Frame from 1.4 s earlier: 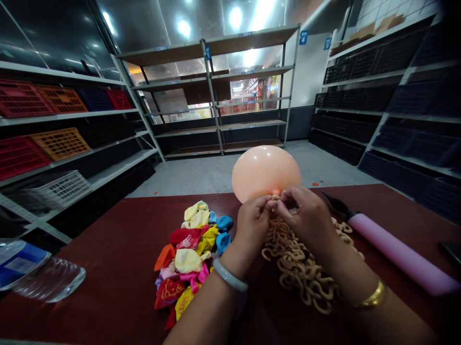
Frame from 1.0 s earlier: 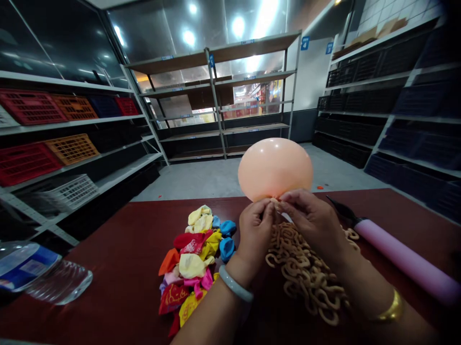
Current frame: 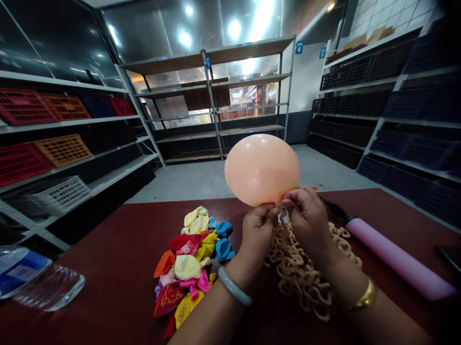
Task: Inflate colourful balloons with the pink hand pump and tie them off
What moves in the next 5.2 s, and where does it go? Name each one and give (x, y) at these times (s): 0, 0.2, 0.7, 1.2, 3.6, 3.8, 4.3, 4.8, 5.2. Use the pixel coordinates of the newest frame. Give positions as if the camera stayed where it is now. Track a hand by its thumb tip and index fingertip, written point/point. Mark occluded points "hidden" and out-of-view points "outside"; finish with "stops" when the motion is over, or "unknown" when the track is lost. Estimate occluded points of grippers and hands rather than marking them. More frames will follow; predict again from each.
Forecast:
peach balloon: (262, 170) (264, 169) (255, 171) (252, 167) hidden hidden hidden hidden hidden
yellow balloon: hidden hidden hidden hidden (236, 282) (231, 287) (237, 277) (261, 303) (267, 328)
pink hand pump: (389, 253) (389, 253) (389, 253) (389, 253) (389, 253) (389, 253) (389, 253) (389, 253) (373, 237)
left hand: (279, 209)/(284, 211) (280, 210)/(284, 212) (274, 204)/(277, 210) (273, 204)/(276, 214) (219, 184)/(234, 193) (199, 180)/(214, 192) (220, 268)/(229, 251) unknown
right hand: (285, 199)/(285, 204) (288, 197)/(288, 201) (279, 202)/(275, 201) (285, 197)/(287, 199) (242, 285)/(241, 283) (242, 290)/(236, 284) (240, 269)/(242, 267) (268, 308)/(272, 284) (358, 246)/(360, 231)

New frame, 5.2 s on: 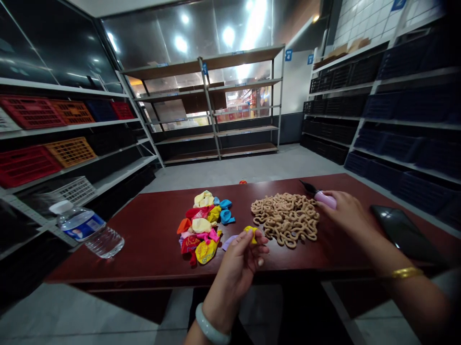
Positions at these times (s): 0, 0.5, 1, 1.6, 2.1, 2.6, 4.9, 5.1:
yellow balloon: (251, 234) (228, 216) (212, 215) (212, 232) (207, 235) (207, 238) (78, 265) (110, 258)
pink hand pump: (329, 201) (318, 201) (279, 267) (280, 270) (281, 278) (285, 276) (292, 270) (276, 264)
left hand: (254, 231)/(260, 234) (229, 216)/(233, 211) (215, 216)/(220, 211) (217, 231)/(227, 230) (209, 233)/(222, 235) (223, 240)/(235, 233) (139, 230)/(144, 264) (164, 227)/(170, 260)
right hand: (314, 203)/(318, 195) (314, 214)/(317, 192) (281, 276)/(269, 246) (282, 282)/(266, 252) (281, 292)/(265, 257) (286, 289)/(267, 257) (283, 272)/(271, 253) (271, 264)/(259, 246)

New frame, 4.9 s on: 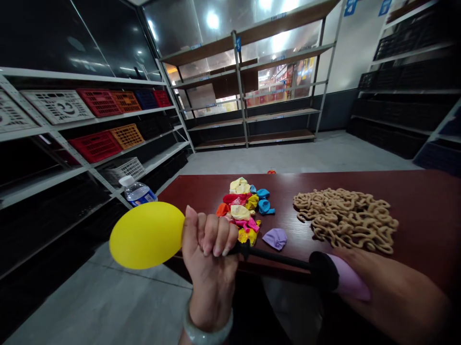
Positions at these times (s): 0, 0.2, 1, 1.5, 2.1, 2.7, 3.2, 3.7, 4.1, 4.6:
yellow balloon: (148, 235) (173, 233) (175, 186) (210, 182) (183, 196) (186, 202) (199, 207) (175, 197) (181, 206) (179, 175)
pink hand pump: (347, 278) (329, 267) (328, 204) (325, 213) (353, 221) (339, 230) (339, 232) (360, 238) (353, 229) (329, 192)
left hand: (195, 208)/(202, 244) (218, 210)/(226, 244) (209, 168)/(215, 189) (246, 168)/(255, 189) (220, 177)/(224, 199) (228, 185)/(232, 206) (243, 187)/(249, 210) (224, 177)/(229, 204) (230, 184)/(237, 208) (225, 161)/(228, 179)
right hand: (346, 281)/(330, 255) (333, 270)/(317, 246) (317, 213)/(318, 192) (285, 204)/(291, 195) (312, 218)/(320, 208) (301, 230)/(307, 218) (299, 227)/(307, 220) (319, 234)/(323, 221) (308, 223)/(314, 214) (298, 197)/(303, 187)

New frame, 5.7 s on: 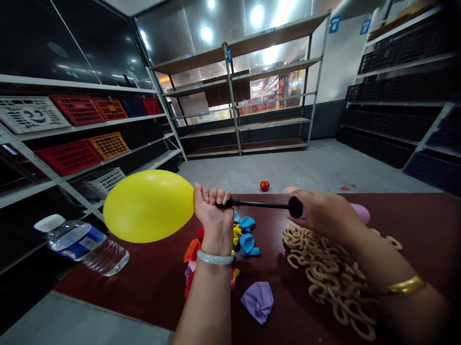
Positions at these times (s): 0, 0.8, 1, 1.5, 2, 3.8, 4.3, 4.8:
yellow balloon: (149, 206) (171, 206) (166, 207) (194, 199) (173, 208) (160, 201) (195, 205) (181, 206)
pink hand pump: (321, 210) (318, 217) (328, 214) (310, 227) (338, 215) (343, 226) (319, 233) (345, 226)
left hand: (199, 181)/(207, 201) (207, 184)/(221, 203) (207, 184)/(217, 202) (237, 187)/(248, 207) (216, 187)/(226, 203) (212, 184)/(220, 201) (242, 191)/(251, 210) (224, 187)/(231, 204)
right hand: (293, 214)/(291, 199) (287, 218)/(289, 204) (297, 214)/(298, 201) (278, 222)/(285, 216) (305, 218)/(308, 209) (308, 230)/(308, 218) (283, 226)/(289, 220) (305, 229)/(308, 218)

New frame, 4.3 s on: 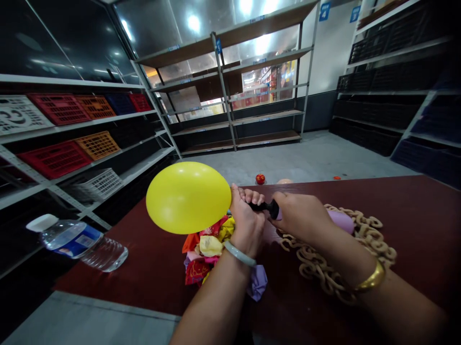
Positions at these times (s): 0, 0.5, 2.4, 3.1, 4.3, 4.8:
yellow balloon: (189, 197) (174, 199) (255, 169) (309, 144) (299, 148) (289, 163)
pink hand pump: (306, 216) (329, 208) (435, 244) stops
left hand: (234, 182)/(243, 199) (217, 179)/(224, 195) unknown
right hand: (274, 213)/(280, 207) (294, 214)/(297, 204) (273, 201)/(271, 204) (307, 183)/(298, 197) (299, 192)/(296, 197) (333, 266)/(329, 261)

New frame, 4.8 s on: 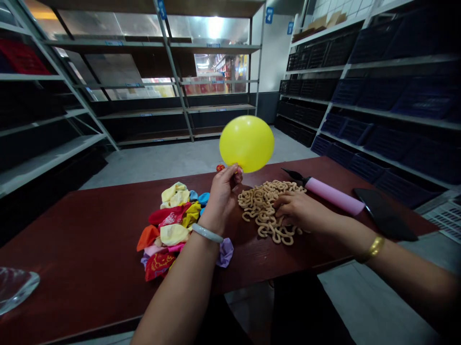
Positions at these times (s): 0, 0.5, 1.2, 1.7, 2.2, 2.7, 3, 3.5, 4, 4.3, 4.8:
yellow balloon: (246, 144) (241, 142) (243, 150) (247, 156) (242, 143) (237, 134) (259, 137) (235, 136) (238, 144) (237, 142) (240, 140)
tan elastic band: hidden (279, 175) (246, 170) (249, 168) (223, 179) (236, 174) (242, 175) (234, 171) (236, 172) (242, 175) (239, 171)
left hand: (240, 166)/(239, 171) (230, 163)/(229, 169) (246, 173)/(245, 175) (251, 179)/(249, 181) (246, 175)/(238, 180) (242, 172)/(236, 176) (241, 176)/(236, 176) (237, 171)/(232, 173) (238, 169)/(240, 177) stops
right hand: (280, 224)/(277, 222) (286, 153)/(284, 165) (249, 137)/(250, 146) (253, 136)/(253, 144) (212, 172)/(212, 165) (233, 175)/(231, 182) (236, 176)/(241, 177) (239, 170)/(239, 175) (240, 173)/(239, 178) (243, 172)/(242, 172) (245, 173)/(239, 174)

